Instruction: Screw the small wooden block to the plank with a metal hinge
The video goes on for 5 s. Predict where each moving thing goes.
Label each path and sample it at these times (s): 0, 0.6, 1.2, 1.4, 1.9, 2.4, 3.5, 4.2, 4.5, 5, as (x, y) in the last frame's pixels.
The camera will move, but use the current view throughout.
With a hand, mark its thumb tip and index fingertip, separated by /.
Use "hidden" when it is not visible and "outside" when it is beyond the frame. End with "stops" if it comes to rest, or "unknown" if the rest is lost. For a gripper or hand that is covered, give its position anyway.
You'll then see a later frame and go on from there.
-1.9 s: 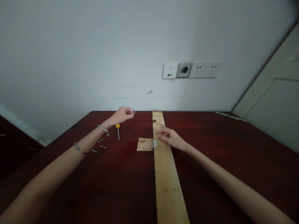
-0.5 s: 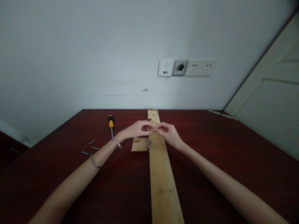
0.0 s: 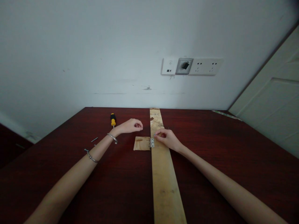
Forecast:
silver screw: (94, 139) (94, 139) (94, 139) (94, 139) (94, 139) (95, 140) (143, 122) (152, 129) stops
left hand: (142, 130)/(142, 129) (141, 131)/(142, 131) (141, 131)/(142, 131) (141, 128)/(141, 129) (107, 124)/(109, 125) (94, 139)/(94, 140) (143, 126)/(141, 126) (151, 132)/(150, 132) stops
right hand: (154, 136)/(155, 137) (153, 138)/(153, 139) (153, 139)/(153, 140) (154, 140)/(153, 137) (156, 135)/(155, 135) (156, 135)/(155, 136) (157, 131)/(156, 131) (155, 131)/(153, 130) stops

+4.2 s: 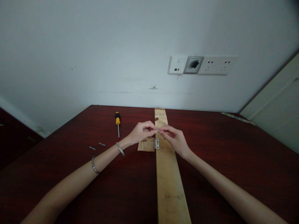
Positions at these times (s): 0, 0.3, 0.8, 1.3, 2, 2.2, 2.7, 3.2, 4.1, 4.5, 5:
silver screw: (157, 130) (158, 132) (158, 132) (159, 134) (158, 146) stops
left hand: (157, 132)/(156, 133) (158, 134)/(156, 135) (158, 134)/(157, 135) (157, 136)/(155, 135) (146, 121)/(145, 125) (146, 122)/(145, 125) (146, 122)/(146, 126) (146, 122)/(146, 126) (104, 132)/(104, 132) (89, 150)/(92, 149) (90, 149)/(93, 151)
right hand: (160, 132)/(158, 131) (160, 133)/(158, 133) (159, 134)/(158, 133) (158, 136)/(160, 136) (159, 145)/(159, 144) (159, 145)/(158, 145) (159, 146)/(158, 147) (159, 147)/(158, 147) (167, 134)/(167, 135) (166, 137)/(165, 138) (167, 138)/(167, 140)

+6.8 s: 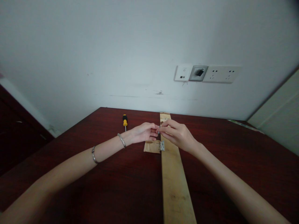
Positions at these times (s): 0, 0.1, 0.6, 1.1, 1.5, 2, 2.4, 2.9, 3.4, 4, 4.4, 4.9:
silver screw: (158, 131) (159, 131) (164, 135) (160, 138) (161, 139) (160, 139) (159, 139) (159, 140) stops
left hand: (159, 128)/(158, 129) (160, 128)/(159, 129) (154, 151)/(156, 141) (155, 158)/(156, 143) stops
right hand: (162, 132)/(157, 132) (162, 132)/(157, 132) (164, 134)/(165, 135) (160, 136)/(160, 137) (160, 137)/(160, 139) (160, 138)/(160, 139) (160, 138)/(159, 139) (160, 139)/(159, 140) (159, 139)/(158, 140) (159, 141)/(159, 142) stops

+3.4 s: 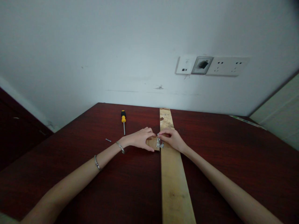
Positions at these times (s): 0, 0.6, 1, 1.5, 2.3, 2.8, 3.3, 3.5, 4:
left hand: (154, 153)/(154, 140) (154, 152)/(155, 140) (154, 152)/(155, 140) (154, 152)/(155, 139) (154, 153)/(156, 139) (153, 144)/(153, 135) (117, 131)/(117, 132) (105, 137)/(106, 138) (107, 142)/(109, 142)
right hand: (159, 136)/(158, 136) (158, 137)/(158, 138) (159, 138)/(158, 139) (159, 138)/(158, 139) (164, 130)/(163, 132) (165, 130)/(163, 133) (164, 131)/(162, 133) (164, 133)/(162, 134) (166, 134)/(165, 135)

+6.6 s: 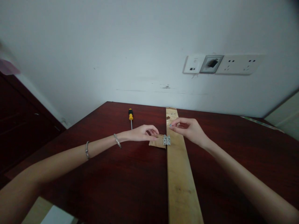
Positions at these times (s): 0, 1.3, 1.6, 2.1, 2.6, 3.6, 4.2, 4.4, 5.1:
silver screw: (171, 126) (165, 140) (165, 140) (164, 142) stops
left hand: (158, 140)/(159, 136) (161, 150)/(166, 132) (161, 150)/(166, 130) (163, 150)/(166, 130) (162, 149)/(166, 129) (161, 149)/(166, 129) stops
right hand: (169, 128)/(171, 128) (165, 141)/(165, 141) (165, 142)/(165, 141) (165, 143)/(164, 143) (165, 143)/(164, 143) (169, 136)/(167, 134) (176, 130)/(173, 130) (175, 131)/(173, 131) (172, 133)/(169, 132)

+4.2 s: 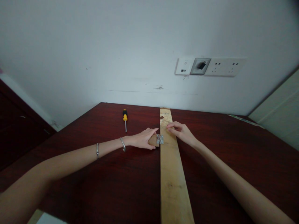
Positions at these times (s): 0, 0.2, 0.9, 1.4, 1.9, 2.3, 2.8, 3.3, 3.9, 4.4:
yellow and black screwdriver: (125, 119) (125, 119) (125, 119) (125, 119) (125, 119) (125, 119) (125, 119) (125, 119) (131, 101) (155, 96)
left hand: (155, 150)/(160, 129) (154, 150)/(159, 129) (153, 150)/(158, 128) (153, 149)/(158, 128) (153, 149)/(159, 128) (148, 129)/(151, 120) (126, 112)/(123, 112) (128, 115)/(125, 115) (135, 95)/(132, 90) (159, 93)/(156, 79)
right hand: (168, 129)/(166, 129) (168, 130)/(166, 130) (165, 132)/(162, 132) (165, 132)/(162, 132) (166, 133)/(163, 133) (168, 130)/(166, 130) (170, 128)/(167, 129) (170, 128)/(168, 128) (181, 100)/(179, 100) (173, 100)/(170, 91)

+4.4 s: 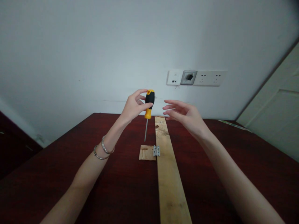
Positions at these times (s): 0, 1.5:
yellow and black screwdriver: (149, 112) (166, 116)
left hand: (152, 105)/(149, 91) (151, 117)/(152, 114)
right hand: (166, 112)/(163, 103) (163, 116)/(170, 94)

